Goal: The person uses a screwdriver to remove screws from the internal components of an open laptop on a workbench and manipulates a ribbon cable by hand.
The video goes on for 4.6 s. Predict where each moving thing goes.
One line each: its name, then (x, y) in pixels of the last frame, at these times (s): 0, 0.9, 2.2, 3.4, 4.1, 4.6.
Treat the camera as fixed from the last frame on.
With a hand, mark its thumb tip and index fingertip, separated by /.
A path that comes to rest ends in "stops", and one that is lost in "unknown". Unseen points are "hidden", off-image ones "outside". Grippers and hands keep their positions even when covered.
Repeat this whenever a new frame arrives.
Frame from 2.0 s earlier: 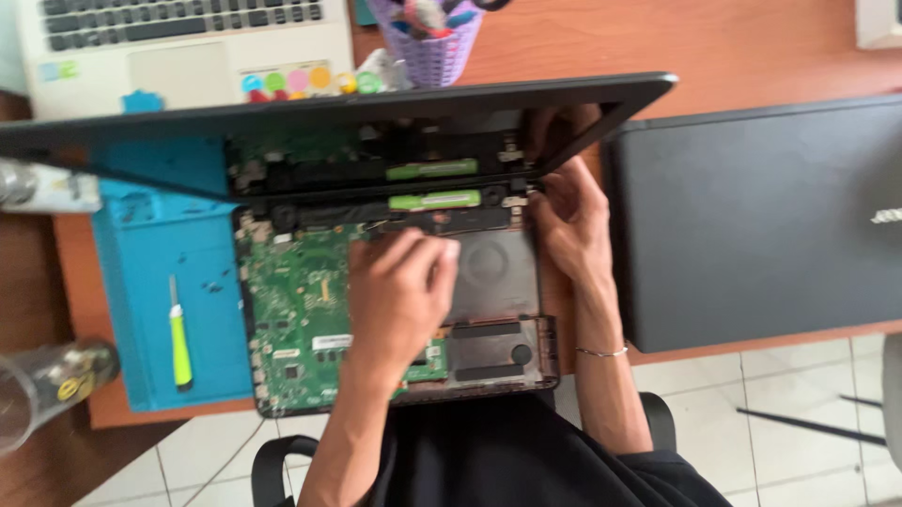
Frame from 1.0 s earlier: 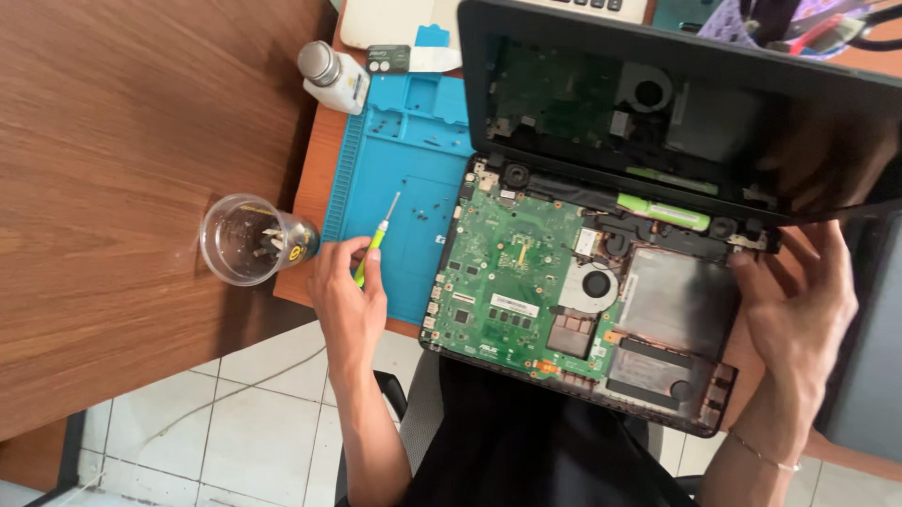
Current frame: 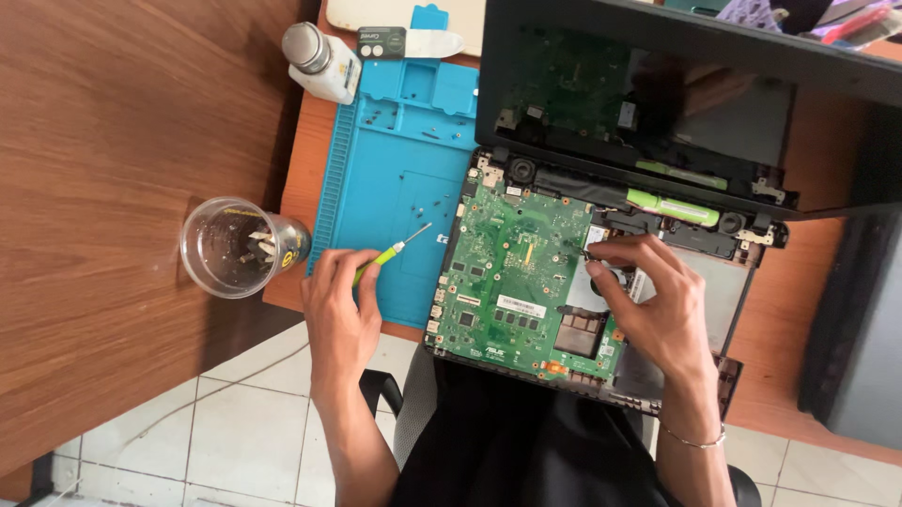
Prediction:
green-handled screwdriver: (389, 255) (388, 262) (398, 273) (400, 278) (410, 278) (453, 278)
left hand: (373, 266)/(375, 256) (370, 268)/(372, 261) (377, 282)/(381, 274) (386, 288)/(384, 277) (389, 286)/(392, 275) (430, 285)/(432, 272)
right hand: (593, 266)/(597, 245) (476, 263)/(470, 228) (456, 261)/(455, 251) (456, 253)/(462, 246) (465, 264)/(460, 251) (505, 269)/(503, 259)

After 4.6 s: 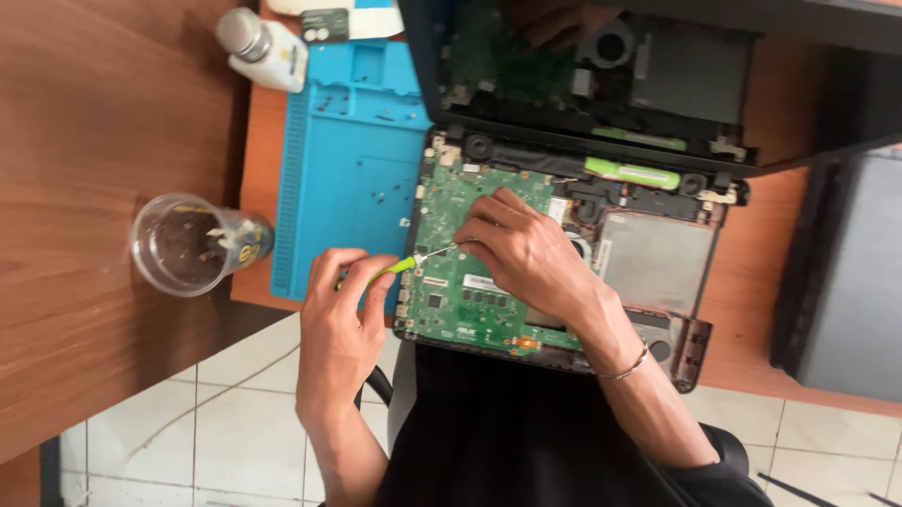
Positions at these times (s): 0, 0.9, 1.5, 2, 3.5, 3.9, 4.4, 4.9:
green-handled screwdriver: (406, 263) (635, 212) (777, 189) (785, 185) hidden hidden hidden hidden
left hand: (390, 273)/(391, 259) (620, 219)/(626, 205) (765, 191)/(760, 183) (758, 186)/(767, 183) (767, 209)/(776, 202) (736, 184)/(738, 181) (775, 206)/(803, 188) (767, 208)/(780, 200)
right hand: (468, 250)/(464, 240) (771, 210)/(792, 191) (754, 194)/(776, 164) (742, 193)/(768, 163) (747, 197)/(771, 166) stops

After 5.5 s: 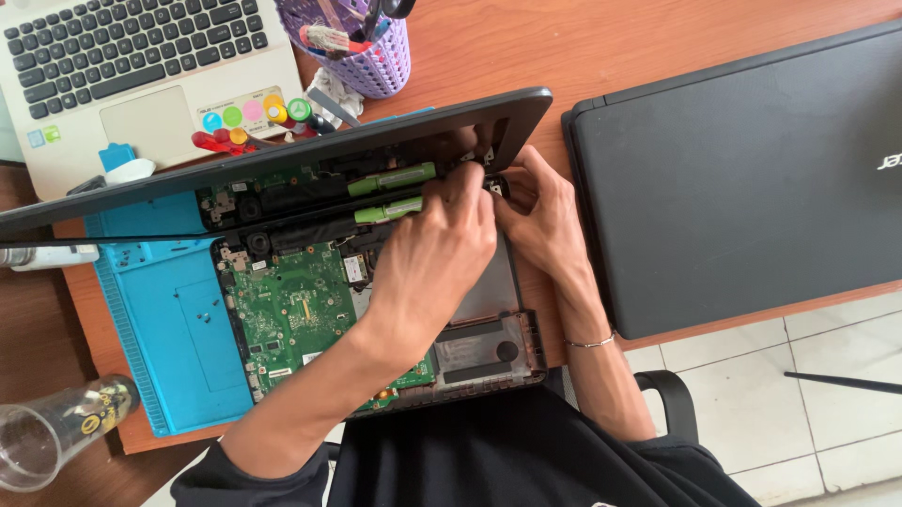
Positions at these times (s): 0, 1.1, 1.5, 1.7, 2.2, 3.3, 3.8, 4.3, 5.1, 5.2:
left hand: (458, 209)/(457, 197) (459, 220)/(459, 215) (459, 220)/(460, 213) (468, 224)/(473, 210) (461, 217)/(466, 209) (456, 216)/(456, 207) (454, 215)/(450, 213) (467, 229)/(468, 219) (456, 224)/(459, 218) (464, 227)/(466, 215)

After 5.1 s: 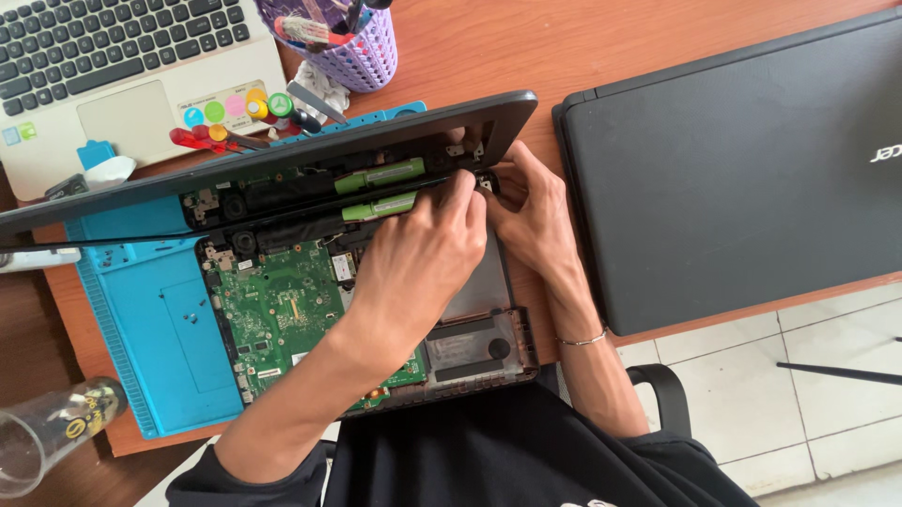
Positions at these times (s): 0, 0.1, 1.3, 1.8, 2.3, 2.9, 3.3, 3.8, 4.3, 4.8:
left hand: (448, 222)/(450, 215) (456, 224)/(458, 212) (452, 219)/(462, 200) (439, 221)/(443, 213) (456, 226)/(459, 214) (447, 216)/(445, 215) (448, 219)/(450, 211) (446, 216)/(446, 216) (456, 222)/(463, 207) (460, 210)/(435, 202)

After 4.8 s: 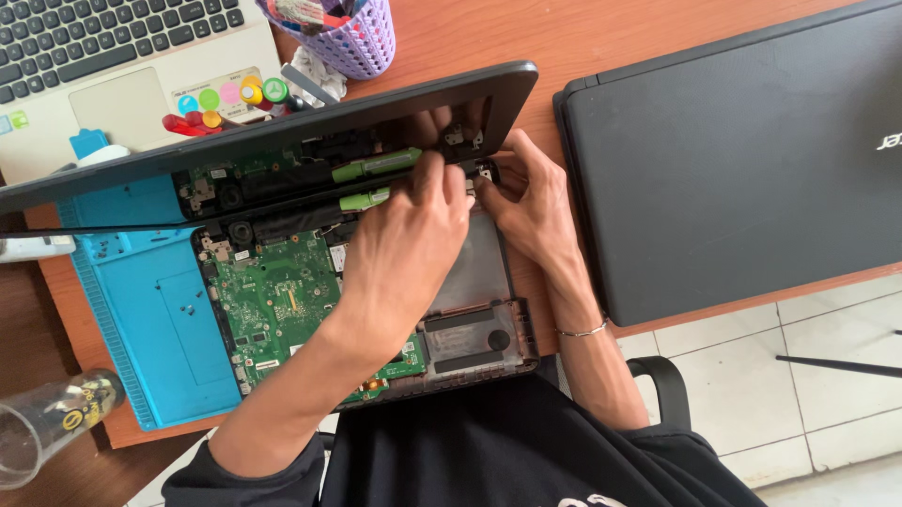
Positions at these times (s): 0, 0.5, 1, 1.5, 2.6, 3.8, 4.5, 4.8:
left hand: (460, 201)/(435, 192) (456, 206)/(458, 192) (444, 205)/(445, 203) (455, 208)/(460, 191) (454, 204)/(453, 197) (447, 200)/(439, 196) (444, 199)/(437, 194) (431, 194)/(430, 183)

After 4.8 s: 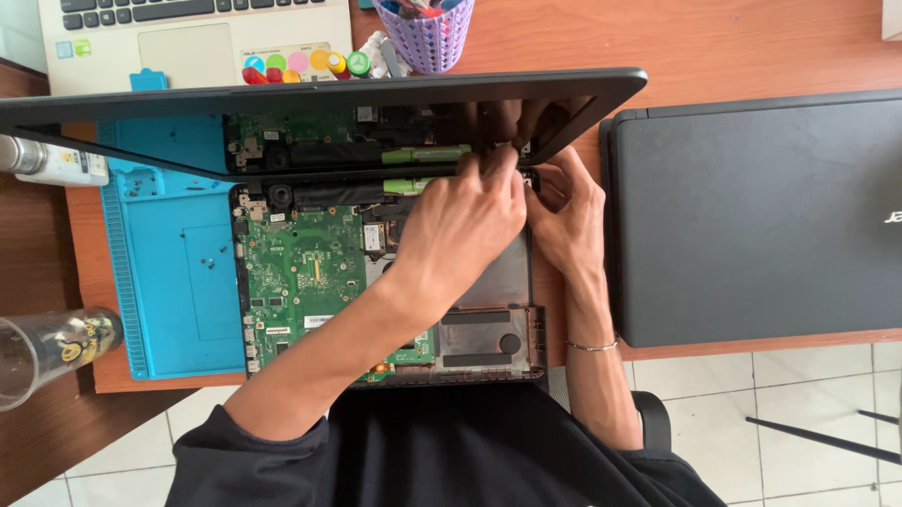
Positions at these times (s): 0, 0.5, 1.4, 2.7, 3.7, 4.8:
green-handled screwdriver: hidden (467, 205) (188, 305) (148, 338) (162, 317) (191, 331)
left hand: (483, 190)/(484, 179) (468, 208)/(458, 199) (171, 319)/(210, 307) (141, 350)/(139, 341) (153, 330)/(153, 324) (172, 338)/(168, 332)
right hand: (521, 184)/(532, 148) (523, 187)/(535, 155) (527, 190)/(540, 151) (362, 264)/(355, 243) (218, 283)/(195, 258) (258, 306)/(261, 291)

